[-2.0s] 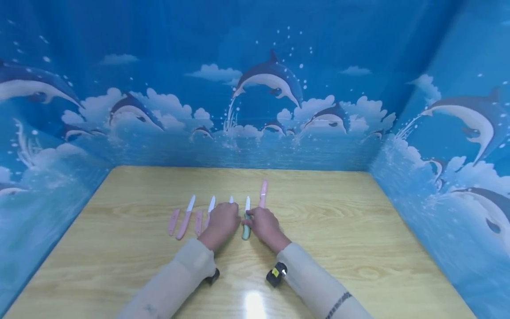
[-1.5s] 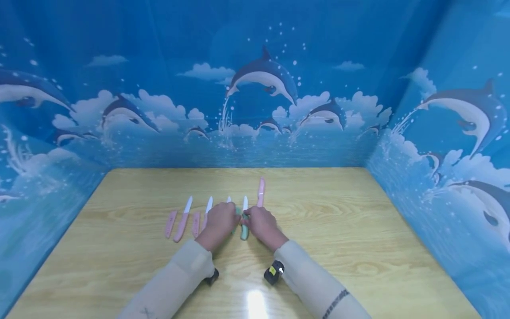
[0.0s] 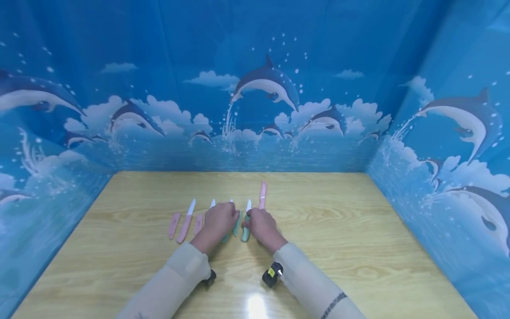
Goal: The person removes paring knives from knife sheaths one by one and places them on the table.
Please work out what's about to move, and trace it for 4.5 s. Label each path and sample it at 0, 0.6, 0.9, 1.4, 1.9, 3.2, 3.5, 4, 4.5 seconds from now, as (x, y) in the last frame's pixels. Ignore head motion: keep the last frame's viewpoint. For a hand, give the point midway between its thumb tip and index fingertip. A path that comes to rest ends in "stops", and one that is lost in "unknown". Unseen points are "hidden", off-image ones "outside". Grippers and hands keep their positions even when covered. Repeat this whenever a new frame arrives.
left hand: (235, 216) (242, 207) (249, 201) (256, 201) (258, 201) (258, 199) (259, 198) (262, 196) (263, 202)
right hand: (244, 219) (256, 211) (258, 210) (258, 209) (259, 210) (260, 212) (262, 212) (263, 213) (259, 225)

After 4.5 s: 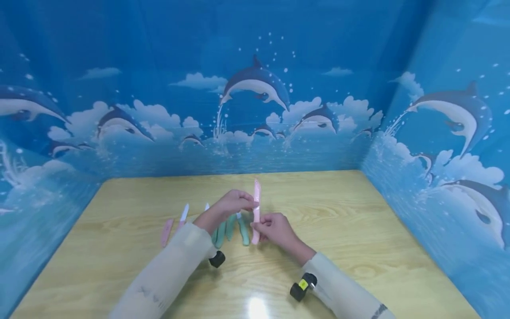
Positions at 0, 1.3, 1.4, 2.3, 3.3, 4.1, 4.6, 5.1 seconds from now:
pink-handled paring knife: (257, 214) (245, 242) (245, 243) (249, 243) (248, 246) (246, 245) (243, 242) (244, 241)
pink knife sheath: (257, 193) (245, 218) (245, 220) (231, 233) (228, 249) (231, 248) (228, 244) (229, 243)
left hand: (256, 204) (250, 219) (249, 220) (231, 229) (231, 252) (231, 249) (229, 246) (230, 245)
right hand: (253, 228) (238, 259) (238, 259) (254, 250) (255, 245) (254, 241) stops

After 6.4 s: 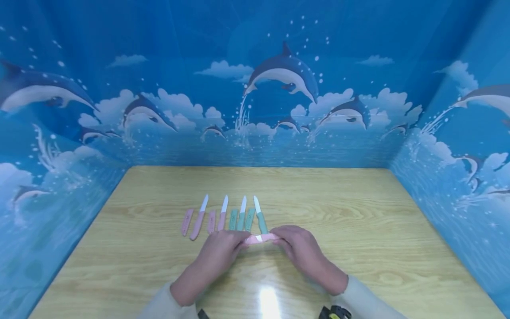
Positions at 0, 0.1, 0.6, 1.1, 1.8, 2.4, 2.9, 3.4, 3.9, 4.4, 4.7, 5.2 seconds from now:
pink-handled paring knife: (264, 237) (263, 239) (265, 239) (265, 239) (267, 238) (269, 239) (274, 237) (276, 236) (277, 236) (284, 235) stops
right hand: (271, 238) (271, 239) (272, 238) (274, 239) (275, 238) (278, 238) (283, 237) (284, 236) (285, 236) (293, 237) stops

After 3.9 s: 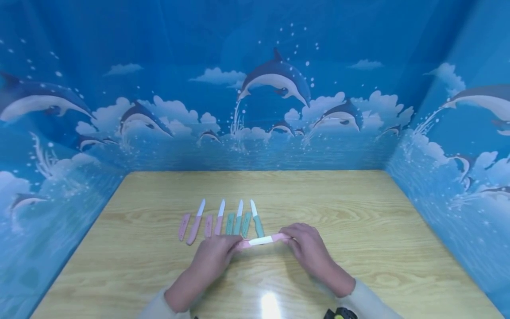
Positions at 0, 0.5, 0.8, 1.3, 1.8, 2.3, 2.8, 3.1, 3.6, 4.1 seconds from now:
pink-handled paring knife: (273, 238) (280, 238) (281, 237) stops

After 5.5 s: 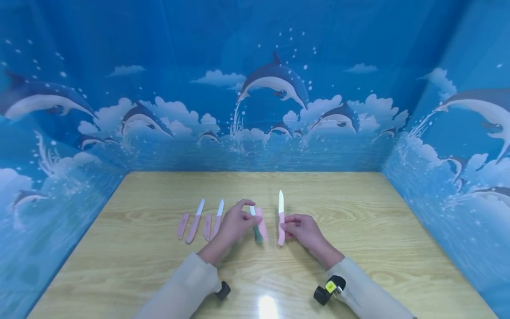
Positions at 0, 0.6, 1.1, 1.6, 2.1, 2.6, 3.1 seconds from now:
left hand: (258, 212) (263, 208) (265, 208) (266, 211) (266, 213) (265, 210) (225, 202)
right hand: (282, 225) (277, 220) (276, 219) (276, 219) (276, 219) (278, 218) (294, 215)

